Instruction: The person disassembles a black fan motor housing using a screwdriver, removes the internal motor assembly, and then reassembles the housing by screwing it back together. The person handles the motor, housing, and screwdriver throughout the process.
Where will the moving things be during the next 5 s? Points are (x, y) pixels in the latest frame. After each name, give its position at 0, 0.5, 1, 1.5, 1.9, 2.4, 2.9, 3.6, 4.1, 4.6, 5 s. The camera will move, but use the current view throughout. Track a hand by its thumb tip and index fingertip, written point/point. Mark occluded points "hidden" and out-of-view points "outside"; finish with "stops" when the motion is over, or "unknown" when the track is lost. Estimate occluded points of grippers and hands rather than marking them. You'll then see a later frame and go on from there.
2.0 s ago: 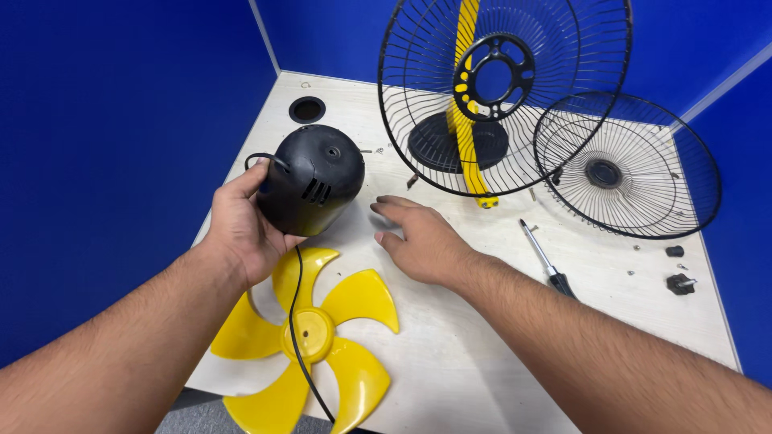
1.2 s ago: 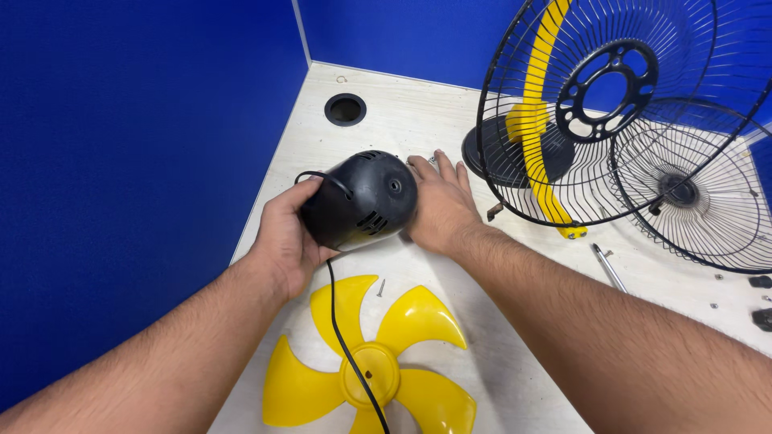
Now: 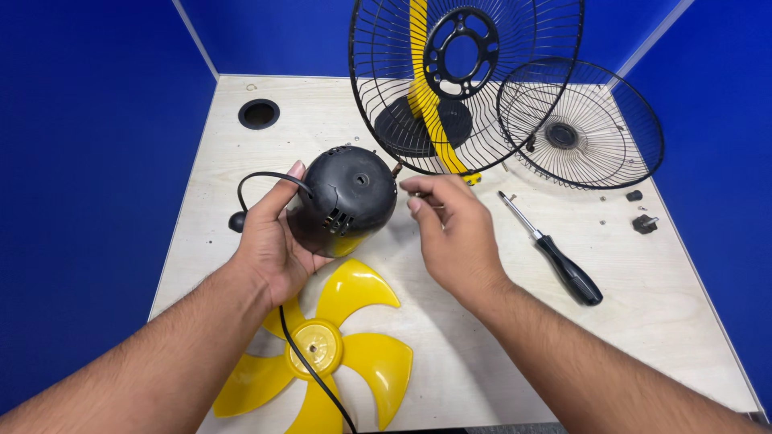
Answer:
black fan motor housing: (343, 201) (358, 208) (365, 210) (361, 214) (353, 218) (348, 218) (350, 219) (364, 223) (381, 234) stops
small metal screw: (411, 194) (386, 182) (391, 181) (389, 189) hidden hidden hidden (419, 222) (428, 230) (436, 237) (436, 237)
left hand: (294, 164)/(344, 187) (313, 171)/(358, 188) (317, 185)/(355, 192) (319, 188)/(350, 193) (316, 190)/(343, 199) (321, 191)/(331, 206) (336, 196)/(331, 217) (369, 206)/(347, 216) (392, 226)/(353, 234) (395, 224)/(352, 232) (396, 219)/(342, 225)
right hand: (415, 205)/(405, 189) (403, 183)/(398, 165) (409, 186)/(404, 166) (401, 193)/(394, 176) (394, 204)/(384, 184) (397, 209)/(399, 202) (401, 205)/(414, 219) (423, 213)/(425, 236) (438, 238)/(434, 259) (505, 236)/(511, 239) (559, 265)/(570, 254)

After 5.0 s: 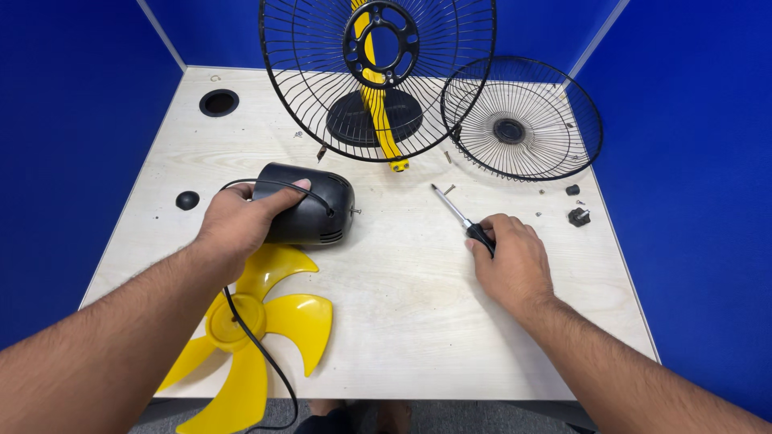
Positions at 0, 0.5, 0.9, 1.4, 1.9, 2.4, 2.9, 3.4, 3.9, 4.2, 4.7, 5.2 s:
black-handled screwdriver: (476, 233) (437, 246) (436, 244) (436, 245) (438, 243) (438, 241) (438, 240) (435, 244) (431, 247) (433, 246) (432, 250) (436, 253)
right hand: (473, 243)/(486, 234) (435, 256)/(433, 242) (432, 255)/(434, 238) (433, 255)/(434, 237) (437, 252)/(436, 234) (437, 251)/(435, 231) (438, 248)/(438, 237) (434, 250)/(443, 251) (429, 248)/(441, 257) (433, 250)/(447, 259) (431, 249)/(445, 262) (424, 270)/(445, 246)

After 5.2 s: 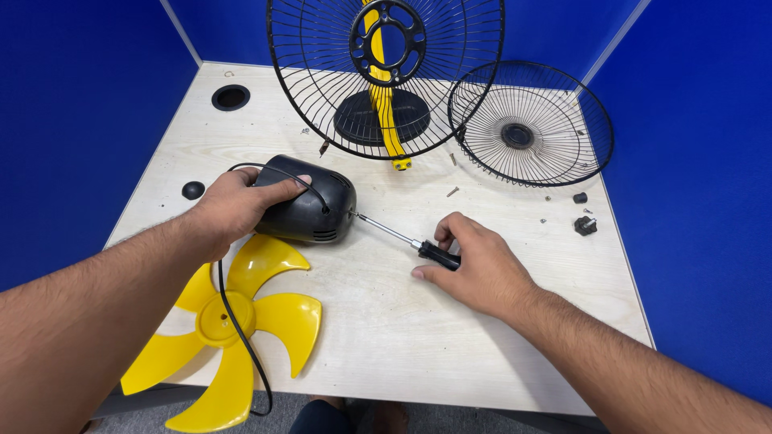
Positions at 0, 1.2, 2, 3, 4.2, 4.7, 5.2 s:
right hand: (418, 267)/(441, 245) (414, 266)/(437, 247) (420, 257)/(432, 256) (418, 267)/(441, 258) (412, 280)/(436, 269) (420, 265)/(439, 270) (421, 265)/(439, 259)

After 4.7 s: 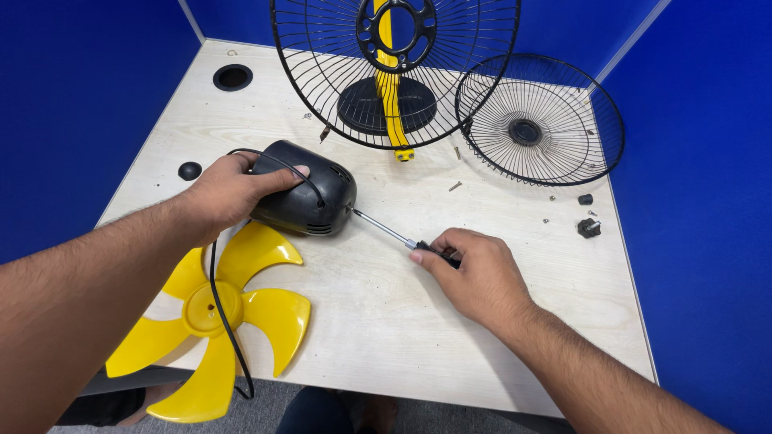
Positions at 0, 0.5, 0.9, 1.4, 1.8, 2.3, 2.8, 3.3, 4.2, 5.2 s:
right hand: (416, 259)/(435, 265) (417, 258)/(436, 253) (417, 268)/(434, 265) (417, 257)/(435, 244) (416, 260)/(435, 268) (410, 263)/(432, 255) (418, 259)/(430, 265) (409, 266)/(428, 249) (411, 268)/(435, 259) (418, 257)/(431, 267)

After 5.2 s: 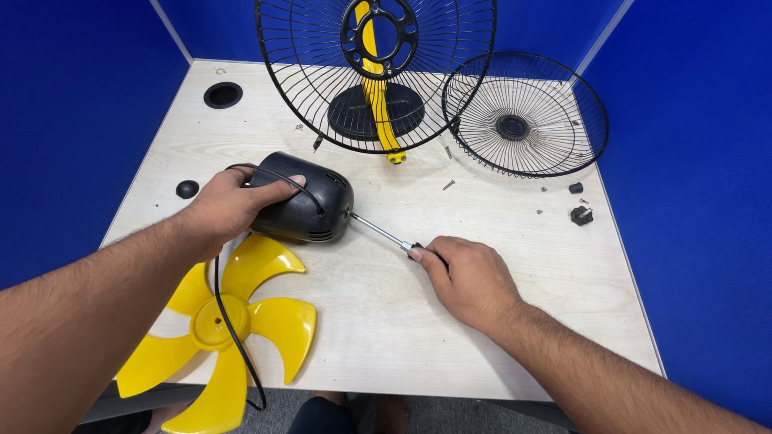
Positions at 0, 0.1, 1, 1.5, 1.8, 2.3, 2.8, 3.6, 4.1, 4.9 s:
right hand: (416, 259)/(430, 268) (414, 259)/(426, 268) (405, 271)/(432, 254) (409, 269)/(431, 255) (415, 265)/(430, 285) (413, 266)/(426, 273) (403, 272)/(427, 258) (412, 261)/(421, 268) (406, 264)/(423, 265) (401, 261)/(400, 266)

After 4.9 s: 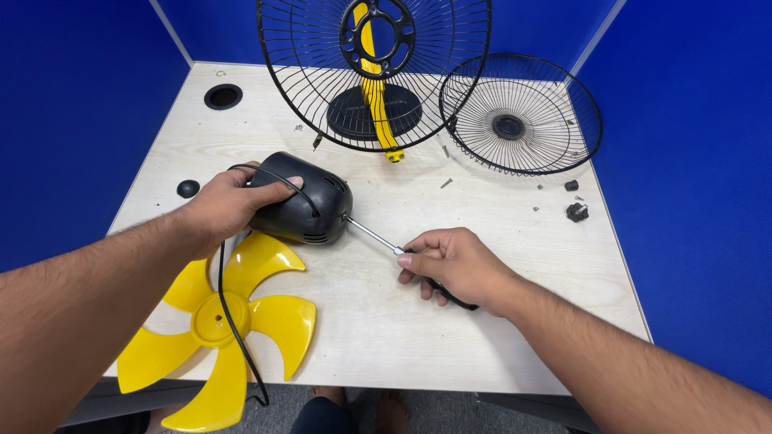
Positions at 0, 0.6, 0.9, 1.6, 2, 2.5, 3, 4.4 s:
black-handled screwdriver: (409, 257) (410, 254) (415, 245) (412, 256) (416, 245) (419, 242) (421, 234) (419, 234)
right hand: (401, 258)/(399, 264) (423, 278)/(413, 244) (418, 258)/(416, 242) (416, 255)/(411, 260) (428, 267)/(427, 243) (438, 238)/(426, 242) (453, 231)/(442, 239) (422, 250)/(444, 249)

